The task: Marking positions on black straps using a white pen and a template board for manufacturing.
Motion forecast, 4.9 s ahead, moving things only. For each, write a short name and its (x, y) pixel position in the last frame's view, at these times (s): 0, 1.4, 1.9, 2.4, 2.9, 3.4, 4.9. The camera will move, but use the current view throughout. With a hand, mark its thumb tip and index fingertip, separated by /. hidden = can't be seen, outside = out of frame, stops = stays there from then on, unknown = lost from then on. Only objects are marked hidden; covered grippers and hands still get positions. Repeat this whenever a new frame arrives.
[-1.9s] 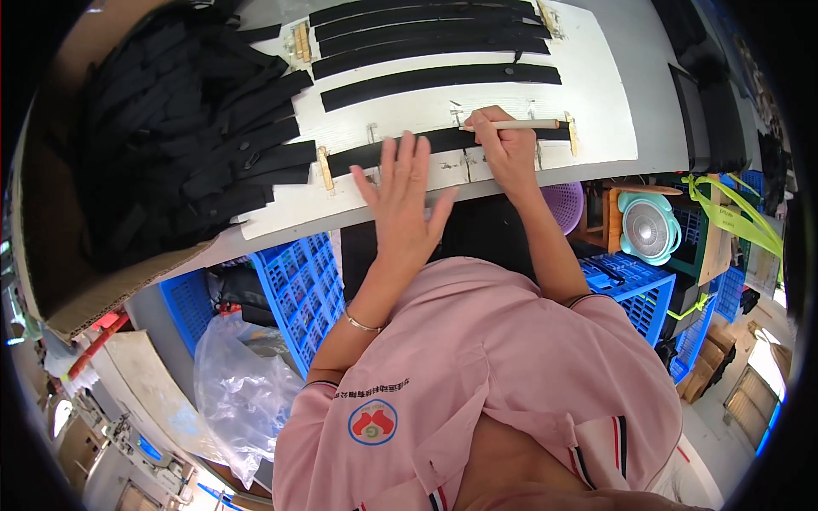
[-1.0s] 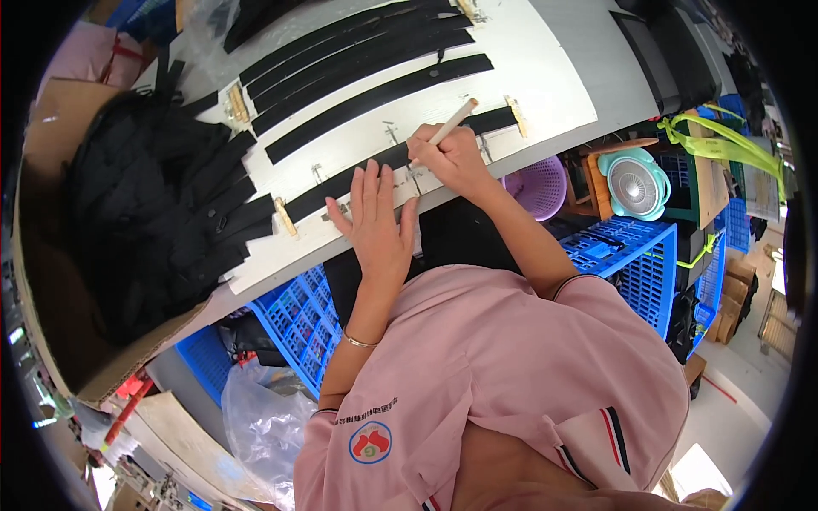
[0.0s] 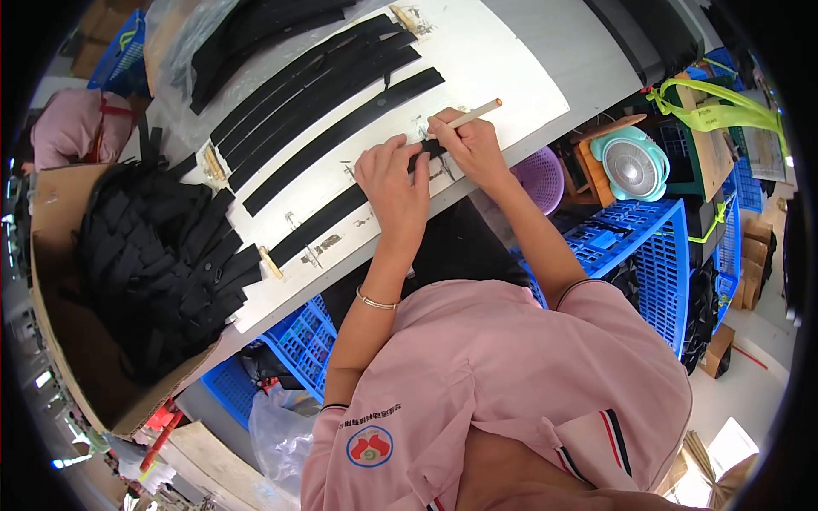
white marking pen: (463, 119) (473, 126) (485, 108) (476, 119) (483, 133) (495, 141) (493, 180)
black zipper strap: (358, 194) (327, 121) (321, 116) stops
black zipper strap: hidden hidden (209, 286) (202, 288) (257, 242) (321, 216) (355, 198)
black zipper strap: hidden hidden hidden hidden hidden (267, 232) (263, 215)
left hand: (425, 159)/(418, 151) (358, 157)/(336, 132) (250, 274)/(242, 265) (241, 271)/(232, 258) (326, 187)/(325, 180) (387, 162)/(388, 154) (341, 254)/(303, 238)
right hand: (433, 124)/(431, 133) (439, 130)/(437, 139) (451, 111)/(445, 120) (443, 122)/(440, 131) (442, 113)/(432, 104) (453, 113)/(441, 103) (468, 147)/(454, 128)

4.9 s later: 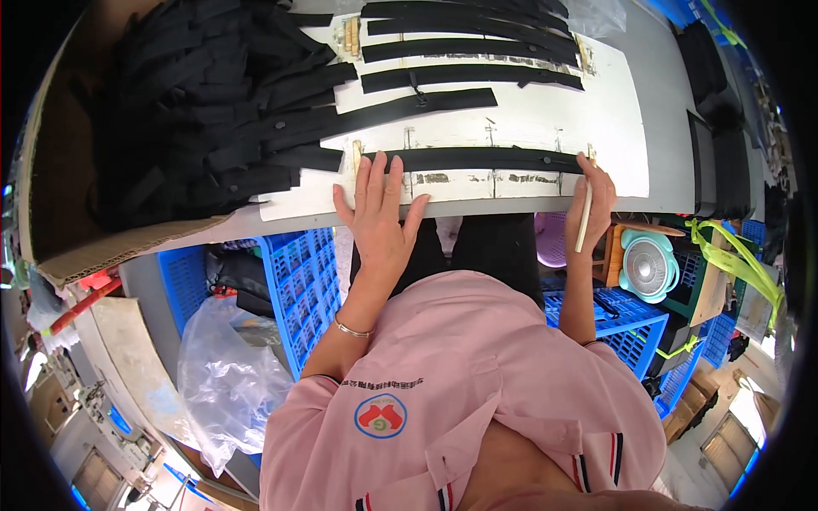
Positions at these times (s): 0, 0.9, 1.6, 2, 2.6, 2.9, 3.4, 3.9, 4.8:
white marking pen: (584, 215) (466, 153) (468, 156) (540, 158) (534, 157) (537, 156) (532, 152) (594, 152) (583, 149)
left hand: (421, 198)/(397, 162) (429, 197)/(401, 163) (426, 198)/(400, 164) (422, 199)/(398, 165) (477, 187)/(475, 162) (480, 173)/(479, 167) (476, 173)/(475, 167) (489, 173)/(489, 164) (536, 161)/(539, 153)
right hand: (579, 178)/(579, 158) (429, 149)/(421, 148) (431, 162)/(427, 169) (510, 143)/(500, 149) (501, 141)/(496, 150) (504, 146)/(501, 156) (509, 150)/(503, 161) (570, 139)/(557, 146) (560, 146)/(553, 156)

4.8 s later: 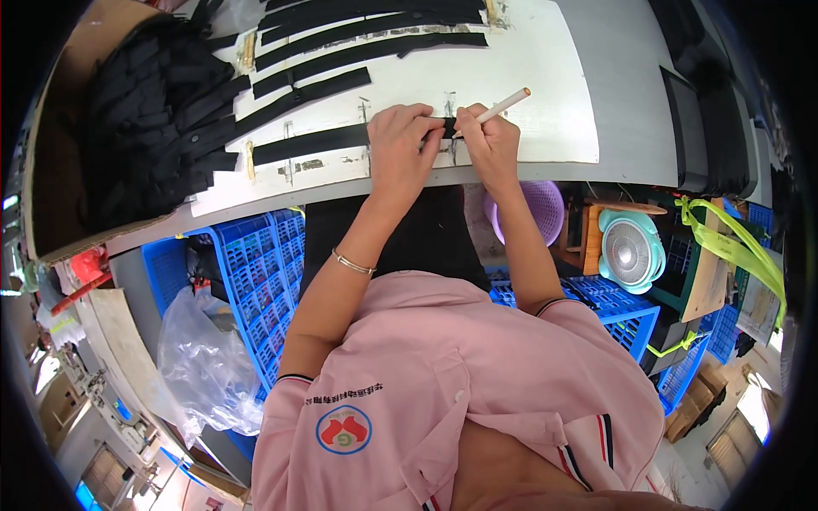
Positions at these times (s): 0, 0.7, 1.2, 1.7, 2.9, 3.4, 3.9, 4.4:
white marking pen: (492, 111) (464, 158) (497, 133) (493, 186) (346, 130) (347, 134) (419, 120) (431, 120)
black zipper strap: (362, 134) (366, 130) (367, 65) stops
black zipper strap: (262, 116) (254, 119) (328, 152) (368, 133) stops
left hand: (438, 132)/(438, 123) (300, 101)/(298, 88) (400, 135)/(400, 124) (362, 157)/(358, 134) (317, 178)/(294, 151) (318, 179)/(293, 153) (315, 180)/(292, 153) (319, 176)/(297, 148)
right hand: (460, 111)/(458, 124) (440, 128)/(446, 110) (469, 100)/(472, 86) (480, 157)/(488, 133) (310, 134)/(312, 133) (314, 141)/(316, 148) (378, 116)/(372, 125) (394, 112)/(393, 119)

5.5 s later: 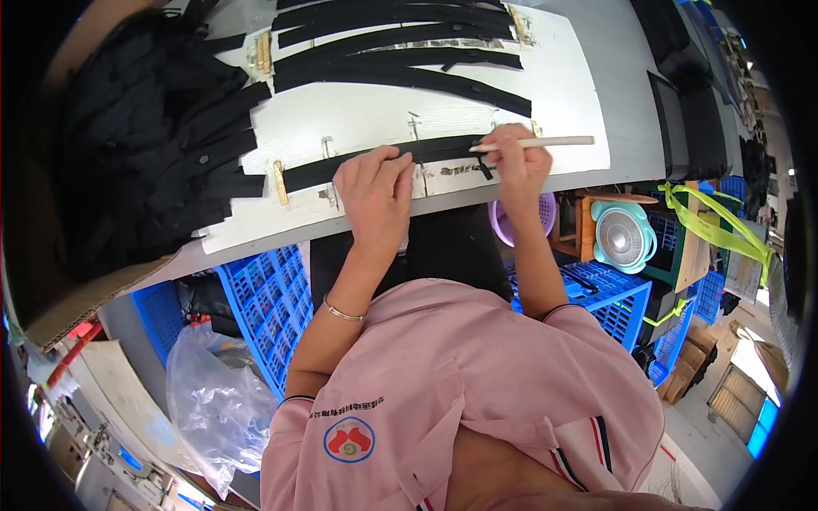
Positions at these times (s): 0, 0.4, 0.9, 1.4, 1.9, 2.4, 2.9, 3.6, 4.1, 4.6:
white marking pen: (537, 143) (551, 134) (539, 136) (538, 136) (561, 146) (557, 142) (542, 168) (527, 197) (525, 195) (396, 146)
black zipper strap: (414, 151) (414, 151) (414, 151) (414, 151) (404, 95) (403, 74) stops
black zipper strap: hidden hidden hidden hidden hidden hidden (283, 174) (413, 152) stops
left hand: (408, 169)/(407, 159) (441, 164)/(438, 154) (487, 153)/(487, 144) (484, 153)/(485, 142) (478, 122)/(469, 84) (279, 198)/(287, 154) (370, 148)/(372, 138) (393, 181)/(387, 152) (351, 199)/(328, 168) (362, 197)/(333, 166)
right hand: (498, 131)/(482, 143) (521, 122)/(508, 131) (512, 123)/(502, 131) (509, 131)/(500, 144) (533, 132)/(518, 141) (531, 127)/(516, 133) (517, 128)/(513, 115) (520, 167)/(528, 143) (513, 156)/(518, 130) (352, 149)/(348, 148)

